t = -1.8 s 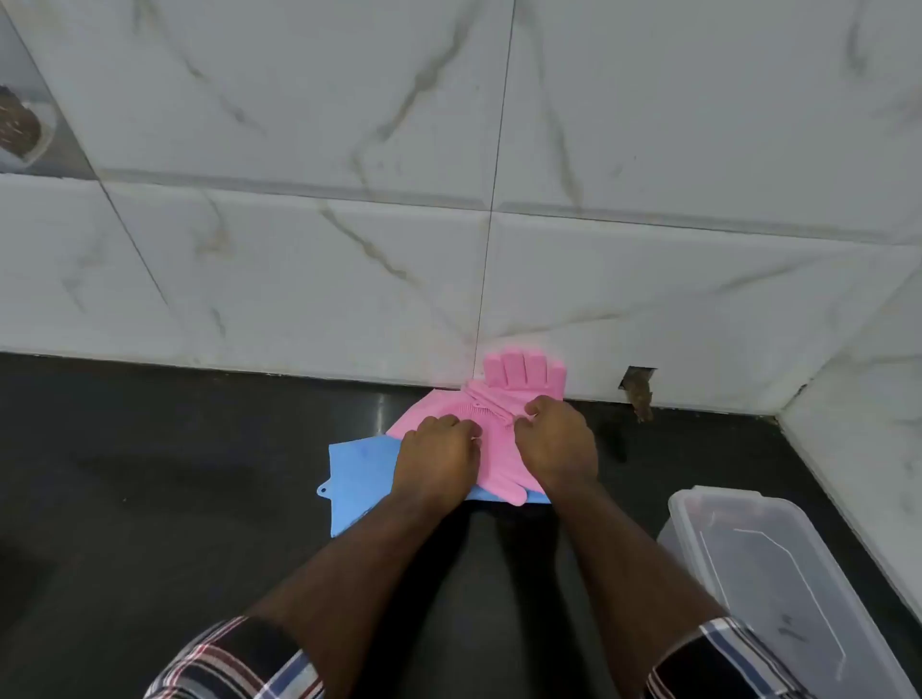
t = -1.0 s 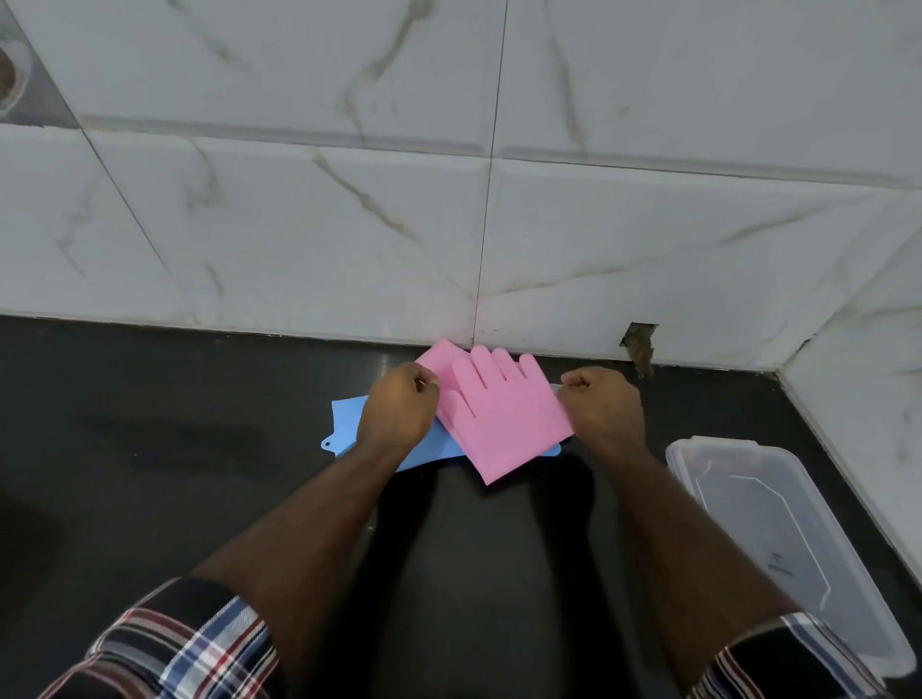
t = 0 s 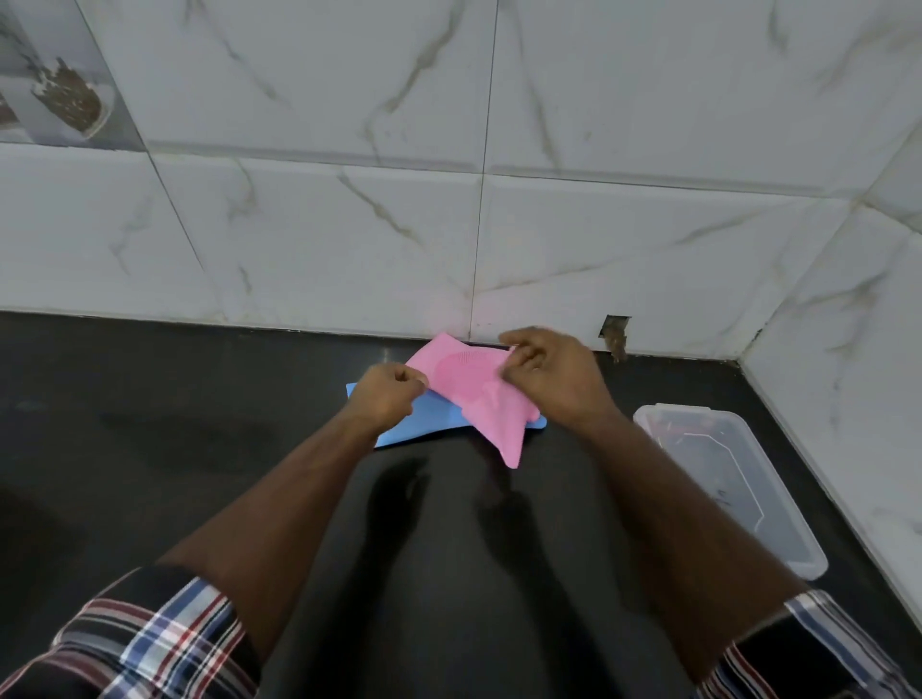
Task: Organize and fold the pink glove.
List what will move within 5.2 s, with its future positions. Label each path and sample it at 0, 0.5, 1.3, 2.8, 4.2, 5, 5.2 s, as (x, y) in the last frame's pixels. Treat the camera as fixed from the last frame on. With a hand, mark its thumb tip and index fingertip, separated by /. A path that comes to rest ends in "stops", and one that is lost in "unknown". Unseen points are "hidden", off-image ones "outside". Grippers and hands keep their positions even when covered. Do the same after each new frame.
pink silicone glove: (497, 411) (441, 471) (479, 529) (456, 531) (464, 561) (466, 572) (466, 572)
left hand: (418, 382)/(424, 385) (423, 425)/(417, 420) (451, 437)/(459, 446) (420, 576)/(406, 576) (392, 573)/(401, 545) (473, 498)/(475, 463) (468, 488)/(468, 453)
right hand: (511, 370)/(500, 347) (531, 442)/(530, 440) (571, 390)/(573, 390) (515, 572)/(494, 568) (521, 588)/(528, 564) (509, 458)/(509, 456) (509, 428)/(509, 435)

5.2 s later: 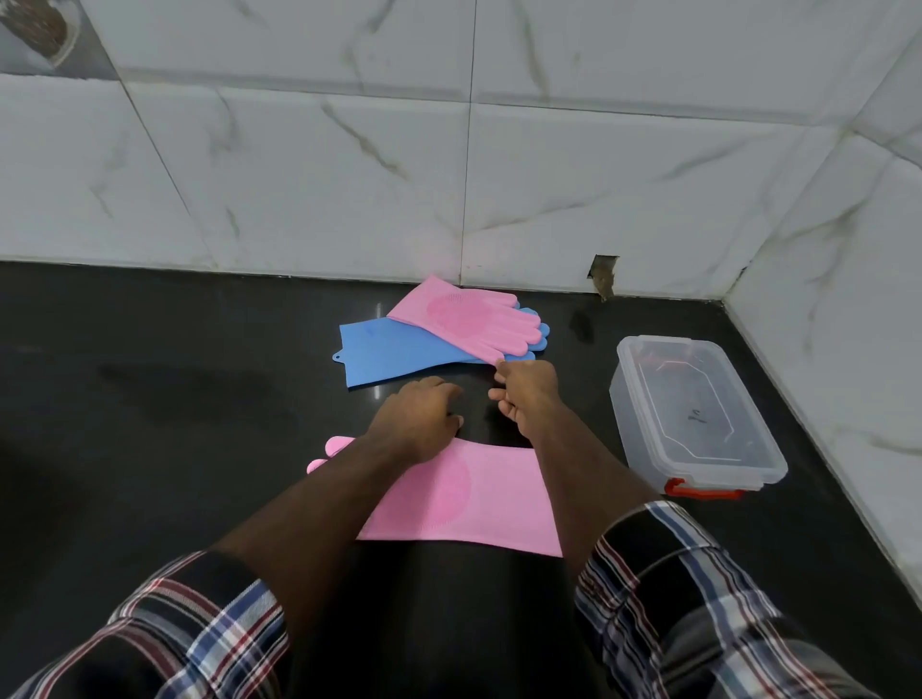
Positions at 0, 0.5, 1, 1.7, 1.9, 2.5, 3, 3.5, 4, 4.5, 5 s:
pink silicone glove: (464, 319) (460, 310) (474, 371) (474, 364) (471, 351) (424, 366) (423, 368) (423, 372) (418, 379) (429, 377) (418, 382)
left hand: (460, 415)/(459, 385) (436, 402)/(437, 378) (415, 385)/(425, 387) (473, 404)/(485, 405) (514, 390)/(505, 372) (332, 394)/(340, 403) (385, 381)/(383, 370) (386, 361)/(375, 356) (410, 337)/(415, 343) (382, 292)/(425, 300) (361, 289)/(405, 299)
right hand: (498, 361)/(498, 369) (495, 333)/(491, 336) (569, 408)/(573, 412) (561, 398)/(562, 384) (521, 370)/(529, 359) (512, 386)/(506, 375) (496, 409)/(491, 396) (502, 397)/(501, 382) (497, 360)/(486, 342) (452, 349)/(424, 302) (449, 381)/(442, 355)

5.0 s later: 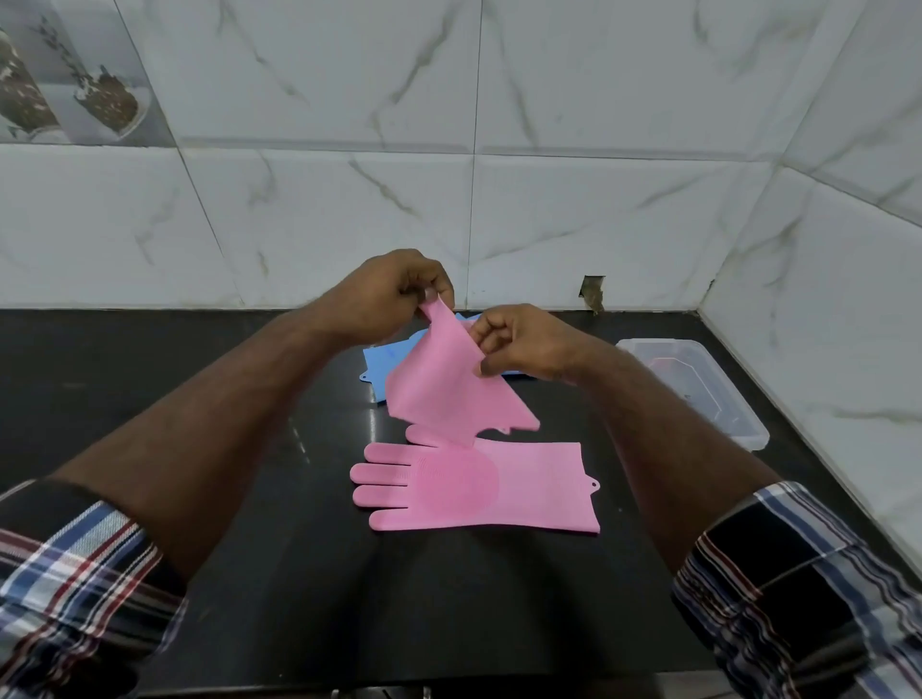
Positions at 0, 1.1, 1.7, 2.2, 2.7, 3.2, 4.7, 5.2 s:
pink silicone glove: (449, 383) (475, 464) (467, 452) (477, 478) stops
left hand: (408, 301)/(446, 305) (365, 435)/(364, 429) (383, 467)/(390, 464) (375, 473)/(380, 471) (368, 443)/(370, 450) (426, 419)/(415, 434) (381, 506)/(384, 501) (367, 452)/(361, 458)
right hand: (481, 375)/(474, 355) (559, 459)/(562, 451) (552, 459)/(542, 453) (581, 510)/(563, 492) (534, 469)/(527, 461) (530, 438)/(525, 441) (576, 524)/(563, 509) (578, 453)/(585, 446)

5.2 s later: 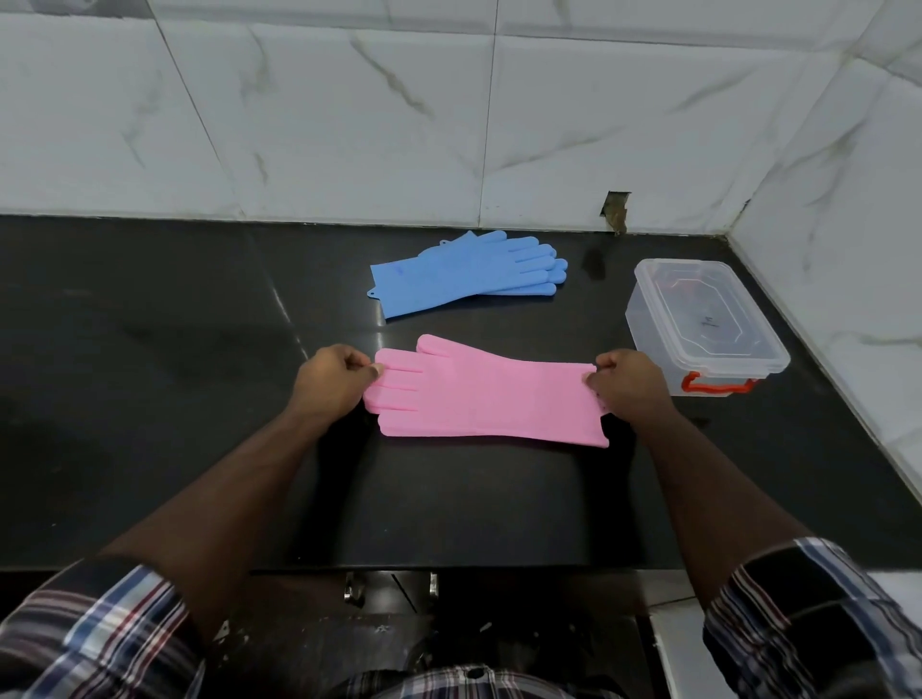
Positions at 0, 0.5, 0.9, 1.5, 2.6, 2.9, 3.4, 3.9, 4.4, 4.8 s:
pink silicone glove: hidden hidden hidden hidden (503, 424) (500, 422) (492, 413) (460, 422) (433, 422) (421, 427)
pink silicone glove: (486, 395) (487, 390) (489, 392) (499, 391) (494, 388) (492, 387) (488, 379) (446, 397) (427, 392) (426, 376)
left hand: (376, 365)/(370, 371) (364, 375)/(366, 379) (385, 362)/(388, 346) (500, 420)/(495, 357) (474, 418)/(470, 353) (471, 423)/(466, 355) (470, 424)/(465, 357) (464, 428)/(427, 349) (376, 358)/(379, 343) (370, 344)/(381, 367)
right hand: (589, 373)/(597, 367) (602, 341)/(599, 328) (578, 385)/(577, 348) (581, 374)/(582, 340) (589, 409)/(575, 366) (592, 415)/(576, 361) (552, 384)/(545, 303) (405, 391)/(404, 306) (398, 392)/(405, 307) (374, 413)/(373, 348)

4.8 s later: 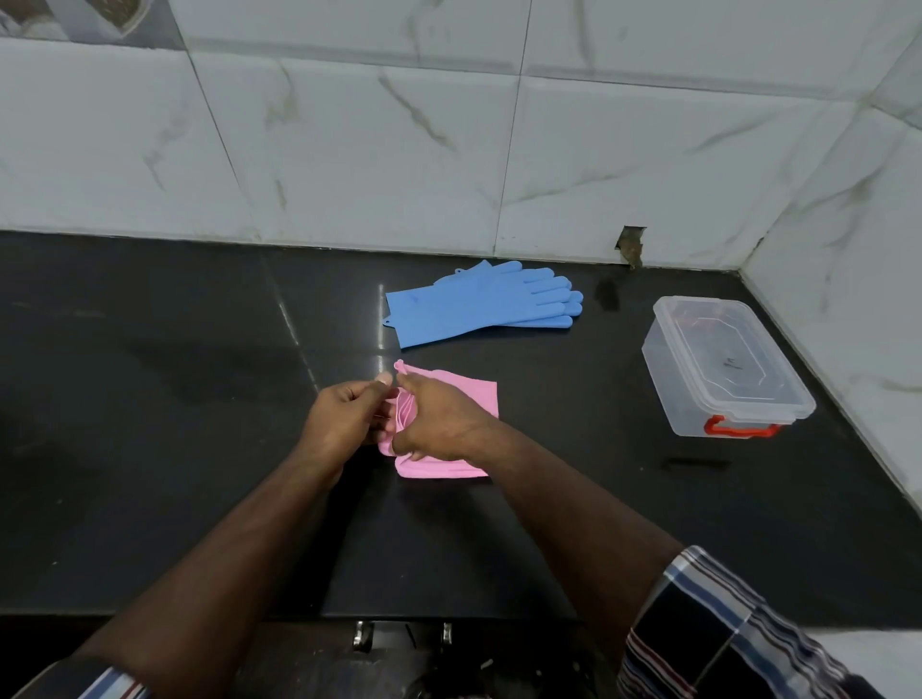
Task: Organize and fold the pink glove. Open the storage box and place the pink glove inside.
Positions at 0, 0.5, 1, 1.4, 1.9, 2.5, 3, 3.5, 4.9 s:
pink silicone glove: (444, 470) (437, 473) (434, 472) (421, 472) (435, 469) (432, 471) (432, 471) (432, 471) hidden
pink silicone glove: (449, 415) (437, 426) (431, 424) (422, 424) (430, 418) stops
left hand: (390, 378)/(400, 402) (391, 409)/(392, 410) (382, 410)/(387, 398) (375, 404)/(383, 394) (381, 401)/(399, 380) (383, 411)/(365, 383) (383, 410)/(380, 356) (434, 410)/(430, 375) (690, 367)/(664, 337)
right hand: (394, 451)/(392, 383) (395, 431)/(395, 376) (449, 416)/(452, 379) (426, 421)/(432, 384) (461, 408)/(461, 377) (443, 424)/(452, 386) (445, 412)/(446, 380) (446, 417)/(444, 384) (770, 352)/(773, 324)

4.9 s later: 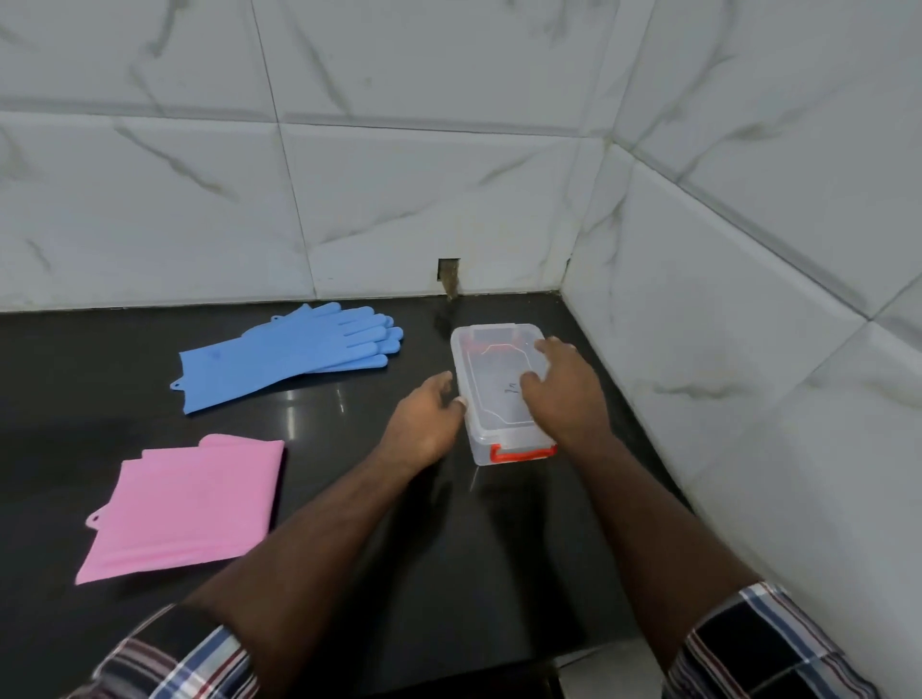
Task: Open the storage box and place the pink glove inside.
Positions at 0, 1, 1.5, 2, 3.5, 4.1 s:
clear storage box with red handles: (504, 401) (366, 441) (364, 432) stops
clear plastic box lid: (504, 382) (367, 425) (367, 419) (368, 418) (368, 391) (480, 349)
left hand: (463, 399)/(448, 370) (322, 384)/(319, 374) (320, 377)/(322, 365) (320, 377)/(317, 367) (309, 340)/(292, 323) (435, 380)/(461, 351)
right hand: (531, 376)/(538, 347) (405, 369)/(398, 376) (408, 357)/(404, 352) (404, 366)/(406, 342) (416, 361)/(432, 340) (536, 344)/(542, 333)

